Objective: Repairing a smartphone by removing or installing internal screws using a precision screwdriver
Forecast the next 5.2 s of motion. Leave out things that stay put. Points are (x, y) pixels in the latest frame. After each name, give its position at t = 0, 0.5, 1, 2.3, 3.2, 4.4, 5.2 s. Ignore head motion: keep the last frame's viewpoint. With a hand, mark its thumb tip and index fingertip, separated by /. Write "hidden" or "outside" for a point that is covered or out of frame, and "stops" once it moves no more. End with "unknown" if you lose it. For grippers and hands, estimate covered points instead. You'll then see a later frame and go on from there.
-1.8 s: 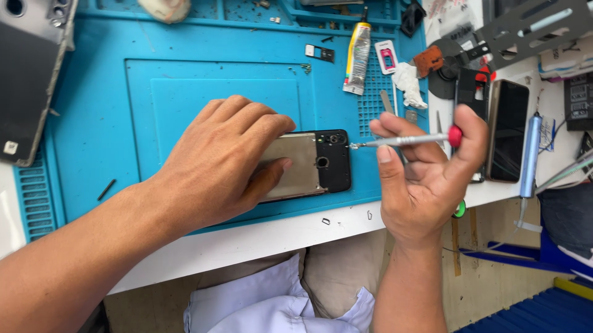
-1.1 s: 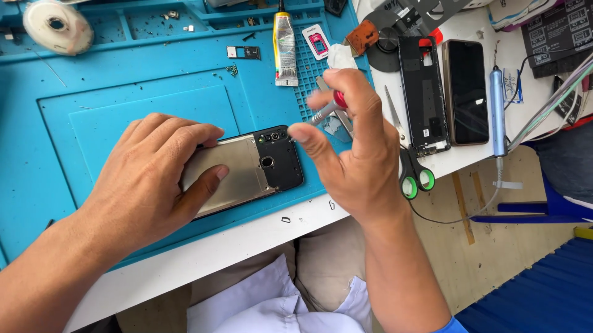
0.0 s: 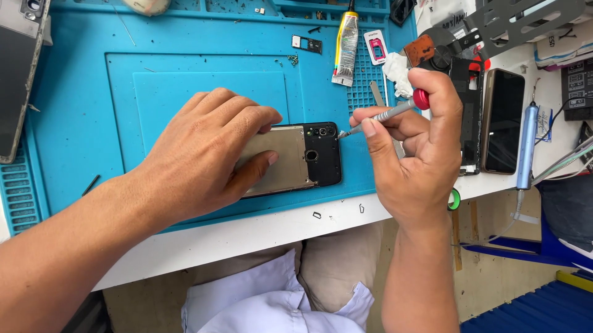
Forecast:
silver precision screwdriver with red cap: (385, 115) (386, 116) (386, 117) (381, 122) (360, 146) (365, 155) (366, 156)
left hand: (274, 156)/(275, 125) (272, 157)/(275, 124) (272, 157)/(275, 124) (267, 157)/(272, 126) (280, 162)/(281, 148) (268, 160)/(274, 167) (277, 161)/(274, 166)
right hand: (369, 120)/(412, 78) (366, 120)/(414, 81) (365, 124)/(409, 83) (361, 121)/(410, 93) (340, 146)/(413, 113) (346, 157)/(428, 127) (343, 156)/(425, 129)

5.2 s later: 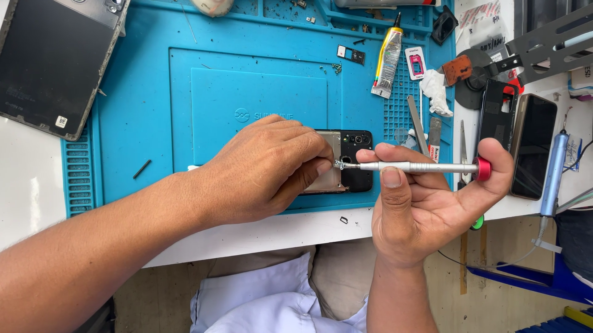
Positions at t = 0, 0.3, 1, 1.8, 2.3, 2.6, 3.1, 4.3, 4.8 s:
silver precision screwdriver with red cap: (413, 167) (451, 154) (431, 134) (427, 118) (422, 120) (423, 118) (425, 123) (424, 126) (427, 131)
left hand: (324, 164)/(318, 168) (327, 164)/(334, 141) (316, 167)/(327, 136) (311, 159)/(328, 135) (299, 154)/(327, 136) (299, 155)/(326, 136) (305, 156)/(326, 135) (308, 165)/(328, 137) (310, 165)/(329, 140)
right hand: (390, 165)/(477, 147) (431, 146)/(517, 141) (410, 129)/(481, 110) (415, 120)/(468, 86) (395, 113)/(455, 87) (406, 114)/(461, 85) (402, 116)/(460, 97) (397, 123)/(462, 97) (404, 126)/(474, 103)

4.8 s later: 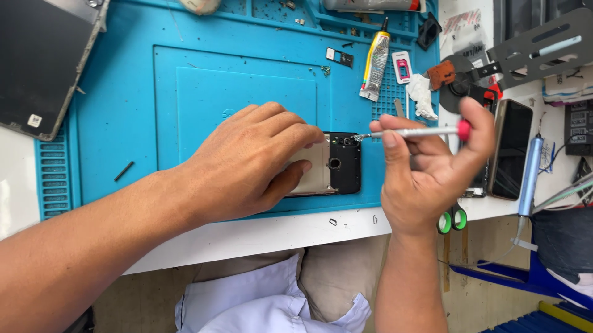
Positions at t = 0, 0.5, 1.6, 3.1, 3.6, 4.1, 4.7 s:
silver precision screwdriver with red cap: (414, 132) (385, 149) (400, 159) (402, 172) (391, 169) (380, 150) (383, 149)
left hand: (300, 165)/(318, 141) (318, 160)/(313, 153) (316, 167)/(309, 168) (302, 168)/(323, 150) (302, 170)/(321, 150) (302, 170)/(323, 150) (297, 168)/(322, 150)
right hand: (392, 127)/(459, 106) (368, 147)/(440, 122) (392, 158)/(457, 131) (387, 166)/(452, 158) (375, 163)/(437, 151) (355, 158)/(411, 120) (354, 148)/(411, 124)

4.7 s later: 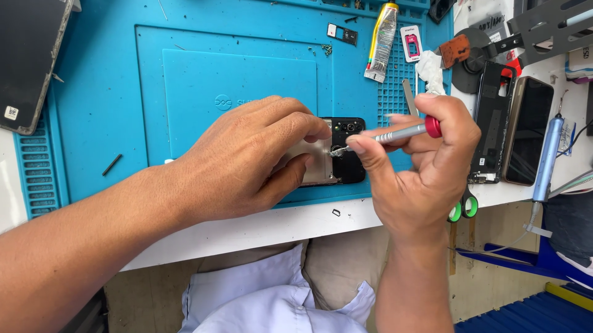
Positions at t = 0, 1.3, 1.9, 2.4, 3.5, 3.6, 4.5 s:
silver precision screwdriver with red cap: (389, 137) (398, 154) (402, 157) (402, 158) (415, 162) stops
left hand: (295, 159)/(322, 139) (317, 163)/(313, 159) (311, 160)/(314, 164) (306, 160)/(318, 164) (306, 154)/(304, 160) (306, 155)/(304, 159) (308, 159)/(305, 164)
right hand: (357, 136)/(420, 108) (379, 158)/(460, 123) (387, 159)/(465, 126) (387, 161)/(466, 129) (405, 166)/(490, 140) (404, 164)/(489, 140) (399, 169)/(487, 149)

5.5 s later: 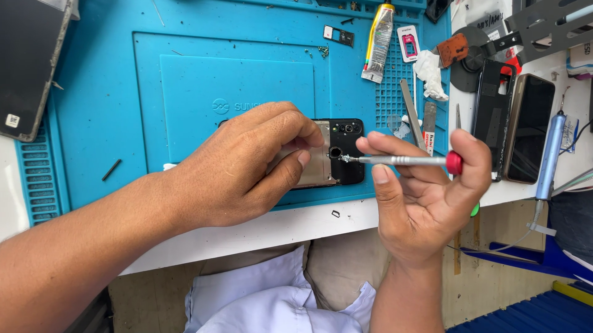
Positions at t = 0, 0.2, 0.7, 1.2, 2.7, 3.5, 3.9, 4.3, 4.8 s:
silver precision screwdriver with red cap: (403, 160) (399, 156) (402, 149) (400, 143) (408, 160) (395, 166) (394, 171) (392, 174) (403, 174)
left hand: (295, 156)/(315, 149) (293, 156)/(313, 149) (301, 151)/(313, 149) (306, 151)/(314, 146) (313, 154)/(320, 145) (314, 169)/(323, 159) (318, 171)/(320, 168) (319, 175)/(316, 169) (297, 158)/(321, 155)
right hand: (380, 167)/(448, 138) (364, 156)/(436, 133) (373, 165)/(433, 123) (381, 154)/(426, 111) (381, 166)/(434, 137) (370, 169)/(446, 142) (378, 179)/(455, 152) (377, 180)/(449, 158) (392, 183)/(473, 164)

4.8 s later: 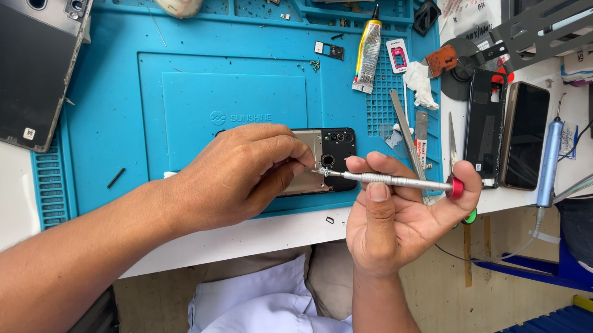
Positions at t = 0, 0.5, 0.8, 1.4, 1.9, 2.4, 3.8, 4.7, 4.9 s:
silver precision screwdriver with red cap: (389, 179) (386, 180) (384, 181) (428, 183) (415, 169) (407, 153) stops
right hand: (378, 188)/(456, 169) (372, 186)/(447, 172) (370, 186)/(444, 175) (418, 181)/(495, 179) (405, 168)/(471, 164) (382, 146)/(448, 130) (381, 151)/(445, 128) (379, 145)/(444, 129) (386, 149)/(447, 127)

